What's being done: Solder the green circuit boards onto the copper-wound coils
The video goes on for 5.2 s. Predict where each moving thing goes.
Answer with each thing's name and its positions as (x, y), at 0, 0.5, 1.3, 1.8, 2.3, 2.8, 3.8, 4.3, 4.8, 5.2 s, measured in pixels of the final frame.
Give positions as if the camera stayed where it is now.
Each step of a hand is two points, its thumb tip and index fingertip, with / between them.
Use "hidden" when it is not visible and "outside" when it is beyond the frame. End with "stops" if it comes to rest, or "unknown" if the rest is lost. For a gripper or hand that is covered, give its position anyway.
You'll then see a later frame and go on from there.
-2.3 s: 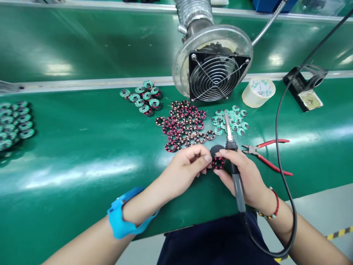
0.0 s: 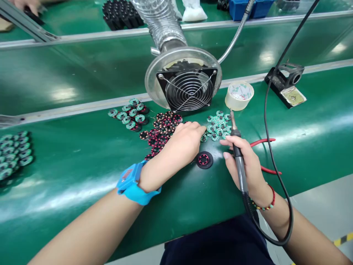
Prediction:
soldering iron: (239, 158) (234, 163) (218, 175) (238, 164) (219, 167) (218, 165) (213, 168) (228, 178) (241, 188) (238, 188)
round green circuit board: hidden hidden (201, 168) (218, 158) (201, 164) (204, 161) (201, 162) (204, 161) stops
left hand: (199, 135)/(204, 135) (200, 140)/(207, 132) (197, 160)/(193, 174) (202, 163)/(207, 157) (195, 162)/(198, 162) (198, 159)/(202, 163) (196, 159)/(199, 163) (194, 160)/(198, 166) stops
right hand: (226, 154)/(224, 139) (223, 156)/(218, 143) (204, 175)/(193, 159) (220, 163)/(221, 140) (206, 170)/(202, 149) (207, 166)/(201, 148) (205, 161)/(193, 151) (215, 170)/(212, 151) (225, 188)/(221, 173) (223, 186)/(219, 173)

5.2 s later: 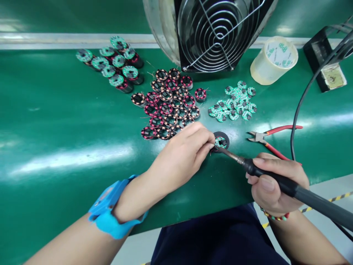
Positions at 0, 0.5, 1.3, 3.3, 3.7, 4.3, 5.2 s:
soldering iron: (287, 186) (281, 170) (239, 157) hidden (280, 162) (235, 148) (275, 162)
right hand: (256, 179)/(253, 162) (253, 164)/(264, 137) (225, 149)/(220, 125) unknown

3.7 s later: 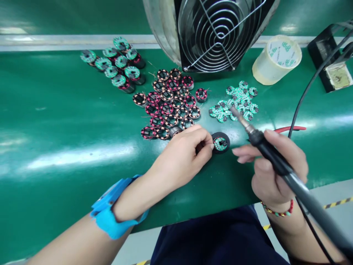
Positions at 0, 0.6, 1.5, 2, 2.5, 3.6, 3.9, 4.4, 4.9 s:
soldering iron: (280, 165) (235, 149) (275, 164) (290, 173) (289, 163) (258, 158) (262, 160) (256, 176) (254, 168)
red wire-wound coil: (220, 146) (222, 144) (223, 145) (223, 144) (223, 145) (220, 142) (220, 144) (231, 163) (179, 116)
round green circuit board: (220, 144) (222, 141) (224, 141) (223, 141) (223, 141) (238, 144) (239, 147) (231, 159) (181, 110)
left hand: (208, 143)/(209, 152) (208, 145)/(209, 145) (209, 140)/(213, 146) (209, 138)/(213, 145) (209, 138)/(212, 144) (222, 144)/(221, 144) (223, 146)/(221, 142) (231, 147)/(235, 142) (180, 111)/(179, 104)
right hand: (255, 159)/(262, 131) (218, 145)/(216, 126) (249, 156)/(256, 129) (269, 168)/(255, 151) (262, 157)/(275, 127) (233, 150)/(242, 127) (234, 153)/(246, 130) (230, 161)/(236, 149) (229, 158)/(236, 136)

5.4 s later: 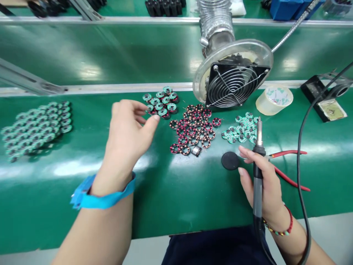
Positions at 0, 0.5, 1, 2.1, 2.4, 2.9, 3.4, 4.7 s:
soldering iron: (258, 177) (253, 179) (251, 177) (254, 182) (249, 183) (249, 181) (244, 168) (266, 177)
red wire-wound coil: (176, 123) (153, 111) stops
round green circuit board: (176, 121) (151, 109) stops
copper wire-wound coil: (196, 151) (209, 152) (238, 167) (238, 168) (236, 169) (234, 166) (232, 159) hidden
left hand: (162, 117)/(156, 114) (211, 156)/(202, 158) (234, 174)/(230, 162) (222, 156)/(218, 164) (233, 170)/(225, 176) (230, 161)/(219, 170) (211, 145)/(207, 154) (242, 160)/(243, 148)
right hand: (240, 170)/(245, 152) (235, 173)/(237, 156) (234, 173)/(241, 152) (237, 173)/(237, 157) (235, 172)/(234, 157) (234, 171)/(233, 157) (231, 164)/(229, 150) (242, 170)/(249, 154)

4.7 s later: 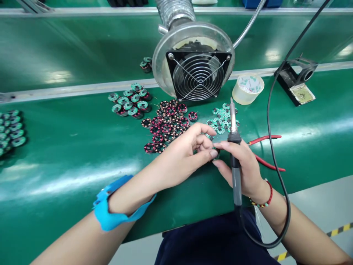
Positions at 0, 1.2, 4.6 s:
soldering iron: (236, 163) (222, 157) (250, 178)
left hand: (215, 150)/(215, 138) (198, 154)/(201, 153) (199, 152)/(200, 157)
right hand: (216, 160)/(216, 143) (212, 159)/(203, 139) (234, 178)/(227, 163)

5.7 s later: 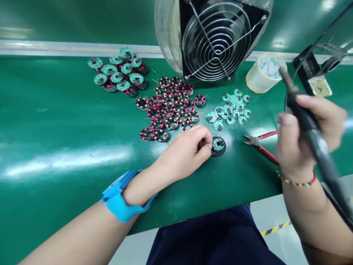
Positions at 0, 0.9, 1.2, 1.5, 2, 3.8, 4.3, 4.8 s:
soldering iron: hidden (236, 152) (237, 152) (240, 168) (253, 162) hidden (231, 152) (234, 149)

